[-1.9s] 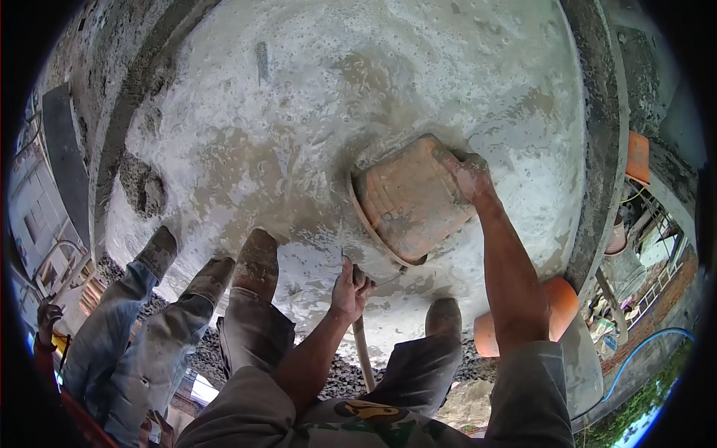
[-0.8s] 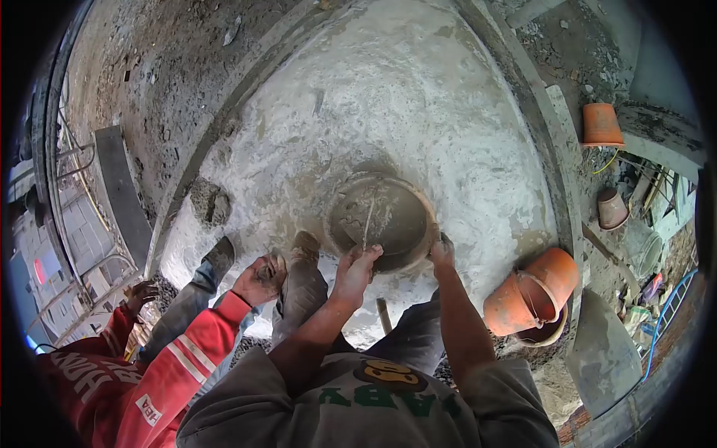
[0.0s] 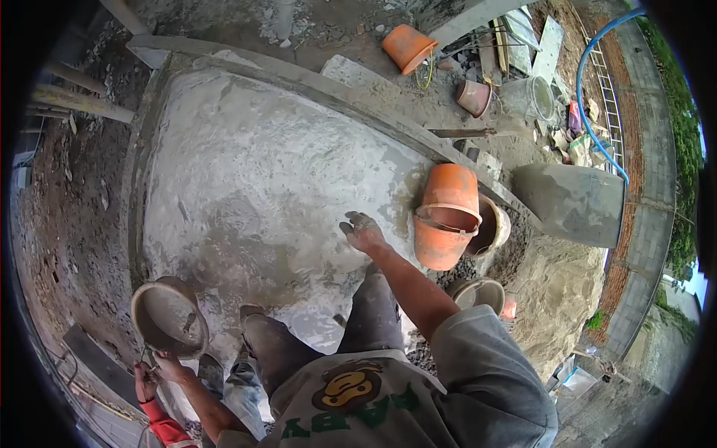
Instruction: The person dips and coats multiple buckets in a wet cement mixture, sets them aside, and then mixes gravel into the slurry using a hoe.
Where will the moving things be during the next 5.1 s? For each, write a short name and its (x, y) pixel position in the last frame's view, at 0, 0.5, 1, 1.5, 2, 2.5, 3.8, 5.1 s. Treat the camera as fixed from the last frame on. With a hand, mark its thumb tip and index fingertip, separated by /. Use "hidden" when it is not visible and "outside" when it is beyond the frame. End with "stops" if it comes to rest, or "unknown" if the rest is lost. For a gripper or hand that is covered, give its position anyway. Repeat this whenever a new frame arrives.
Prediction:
orange bucket with wire handle: (443, 240) (443, 240) (443, 240) (438, 256) (309, 202) (267, 185) (280, 236) (201, 296)
orange bucket with green handle grip: (451, 193) (451, 193) (448, 194) (350, 159) stops
left hand: (150, 352)/(156, 346) (396, 225)/(396, 210) (389, 241)/(384, 225) (414, 267)/(404, 263) (255, 228)/(267, 232) (239, 213)/(256, 216) (253, 290)/(263, 298) (184, 335)/(192, 336)
right hand: (343, 226)/(348, 214) (471, 228)/(487, 230) (455, 222)/(449, 227) (458, 218)/(459, 225) (338, 190)/(338, 188) (250, 162)/(264, 154) (264, 212)/(273, 208) (305, 204)/(316, 206)

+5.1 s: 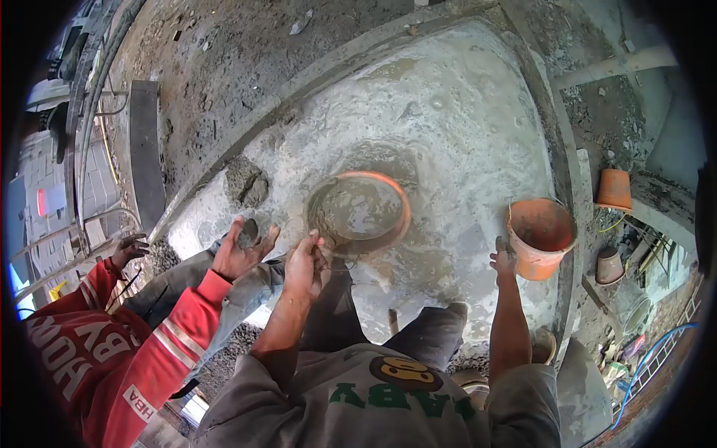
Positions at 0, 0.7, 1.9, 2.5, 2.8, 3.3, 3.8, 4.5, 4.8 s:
orange bucket with wire handle: (361, 214) (246, 207) hidden hidden hidden hidden hidden hidden hidden
orange bucket with green handle grip: (540, 236) (539, 237) (532, 256) (500, 250) (471, 247) (478, 261) (501, 246) (466, 244) (443, 240)
left hand: (313, 233)/(320, 241) (309, 205)/(296, 199) (504, 260)/(496, 272) (474, 251)/(468, 258) (441, 246)/(438, 250) (431, 263)/(432, 274) (474, 244)/(474, 253) (418, 254)/(412, 263) (431, 249)/(425, 258)
right hand: (498, 238)/(496, 244) (551, 248)/(566, 251) (547, 271)/(553, 274) (525, 235)/(536, 236) (508, 234)/(511, 239) (513, 251)/(520, 251) (526, 238)/(532, 243) (489, 240)/(485, 244) (470, 239)/(463, 239)

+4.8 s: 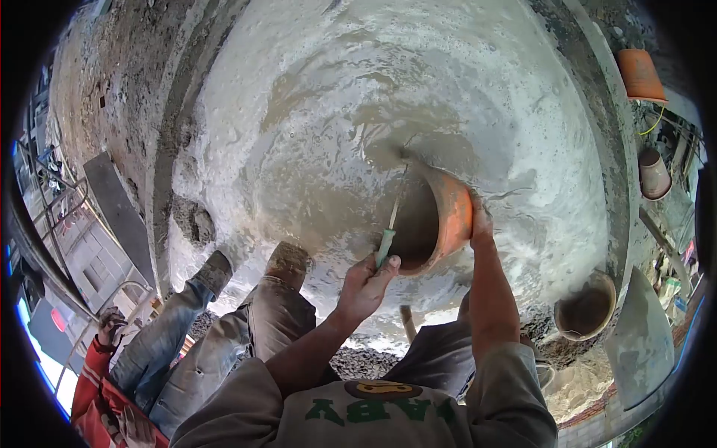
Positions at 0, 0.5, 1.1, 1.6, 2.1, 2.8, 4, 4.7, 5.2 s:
orange bucket with green handle grip: (426, 218) (328, 247) (153, 292) hidden hidden hidden hidden hidden hidden
pale cement-stained bucket: (584, 306) (584, 306) (584, 306) (589, 314) (587, 309) (522, 205) (455, 213) (467, 101) (446, 129)
left hand: (393, 261)/(390, 274) (274, 363)/(281, 359) (133, 326)/(139, 336) (431, 222)/(415, 193) (563, 296)/(550, 284) (476, 189)/(461, 189) (404, 252)/(402, 265) (402, 140)/(417, 157) (373, 192)/(383, 216)
right hand: (473, 194)/(465, 195) (439, 205)/(419, 209) (562, 310)/(558, 298) (574, 350)/(573, 347) (606, 333)/(611, 330) (583, 276)/(588, 281) (494, 177)/(471, 187) (430, 70)/(472, 32) (422, 92)/(448, 73)

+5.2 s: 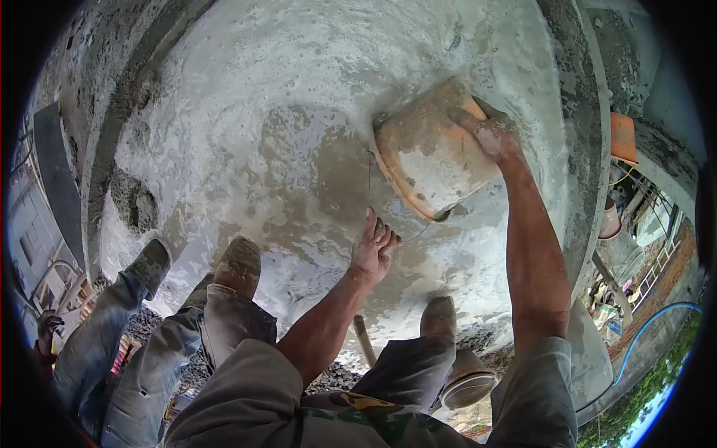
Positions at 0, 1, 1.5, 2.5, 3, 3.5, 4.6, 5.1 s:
pale cement-stained bucket: (435, 149) (392, 267) (145, 339) hidden hidden hidden hidden hidden
gray cement-coated bucket: (466, 381) (466, 381) (466, 381) (466, 381) (466, 386) (455, 425) (336, 384) (336, 384)
gray bucket with orange patches: hidden hidden hidden hidden hidden (475, 392) (481, 380) (463, 366)
left hand: (369, 208)/(376, 236) (385, 330)/(373, 351) (111, 374)/(124, 395) unknown
right hand: (455, 117)/(476, 103) (453, 248)/(434, 240) (546, 331)/(535, 319) (460, 400)/(448, 395) (458, 400)/(460, 395) (443, 443)/(447, 441) (440, 373)/(421, 358) (432, 360)/(432, 340)

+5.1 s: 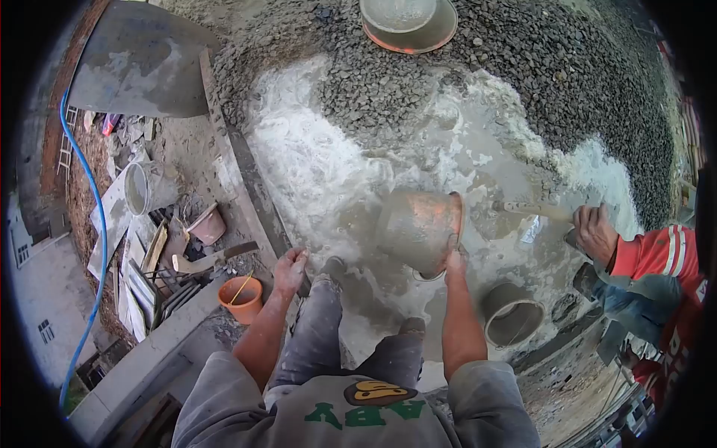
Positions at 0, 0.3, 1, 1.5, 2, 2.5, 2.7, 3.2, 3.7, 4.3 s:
gray bucket with orange patches: (420, 230) (468, 288) (469, 312) stops
wooden-handled hoe: (215, 259) (215, 259) (228, 289) (201, 329) (439, 144) (415, 196) (412, 230) (415, 310) (481, 182) (437, 233)
left hand: (304, 253)/(305, 252) (316, 264)/(313, 255) (211, 325)/(209, 321) (194, 418)/(177, 407) (368, 237)/(365, 226) (397, 276)/(392, 286) (396, 316)/(390, 325) (365, 380)/(359, 379) (448, 251)/(441, 253) (415, 318)/(407, 329)
right hand: (452, 238)/(445, 244) (509, 281)/(505, 287) (396, 250)/(403, 247) (240, 297)/(253, 311) (461, 95)/(460, 95) (416, 160)/(416, 164) (415, 198)/(414, 201) (428, 283)/(427, 285) (491, 140)/(493, 141) (441, 205)/(442, 209)

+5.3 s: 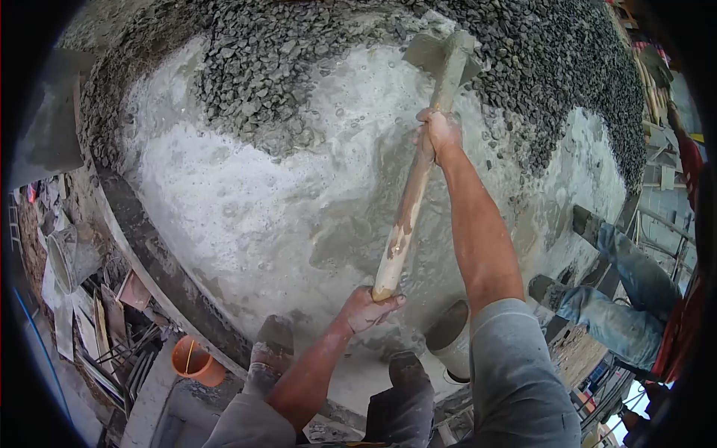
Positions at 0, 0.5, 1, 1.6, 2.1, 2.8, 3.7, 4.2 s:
wooden-handled hoe: (421, 168) (393, 234) (382, 325) (368, 298) (303, 207) (372, 351) (261, 209) (322, 311)
left hand: (399, 295)/(390, 306) (405, 354)/(400, 365) (384, 439)/(379, 443) (278, 416)/(264, 386) (299, 341)/(301, 350) outside (267, 342)/(272, 350) (345, 429)/(334, 424)
right hand: (422, 114)/(421, 117) (383, 173)/(386, 176) (375, 278)/(372, 279) (411, 242)/(404, 242) (312, 146)/(316, 149) (375, 298)/(370, 301) (263, 144)/(270, 145) (317, 257)/(315, 258)

